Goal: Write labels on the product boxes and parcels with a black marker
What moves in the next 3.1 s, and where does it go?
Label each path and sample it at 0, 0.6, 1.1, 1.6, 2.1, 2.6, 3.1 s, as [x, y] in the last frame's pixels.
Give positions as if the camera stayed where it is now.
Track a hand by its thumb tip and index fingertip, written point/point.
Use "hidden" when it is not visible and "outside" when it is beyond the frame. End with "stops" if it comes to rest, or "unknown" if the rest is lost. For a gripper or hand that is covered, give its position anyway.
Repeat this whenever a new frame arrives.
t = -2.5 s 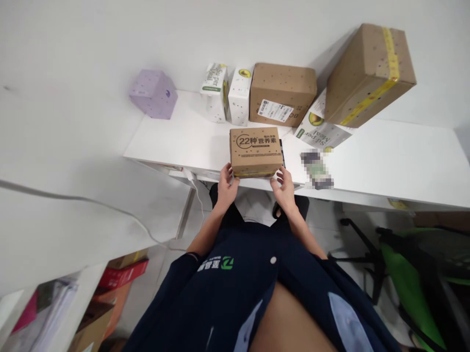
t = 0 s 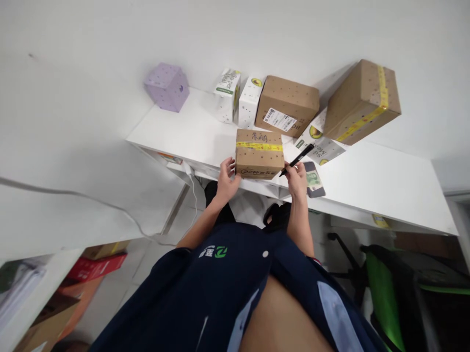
black marker: [297, 159] [308, 151] [286, 149] [284, 151] [282, 152] [283, 151] [310, 160]
left hand: [238, 174]/[231, 160] [253, 166]/[252, 158] stops
right hand: [287, 166]/[292, 165] [289, 146]/[287, 143] [268, 145]/[269, 145] [265, 148]/[265, 152] [264, 150]/[263, 153] [264, 149]/[263, 152] [302, 153]/[300, 165]

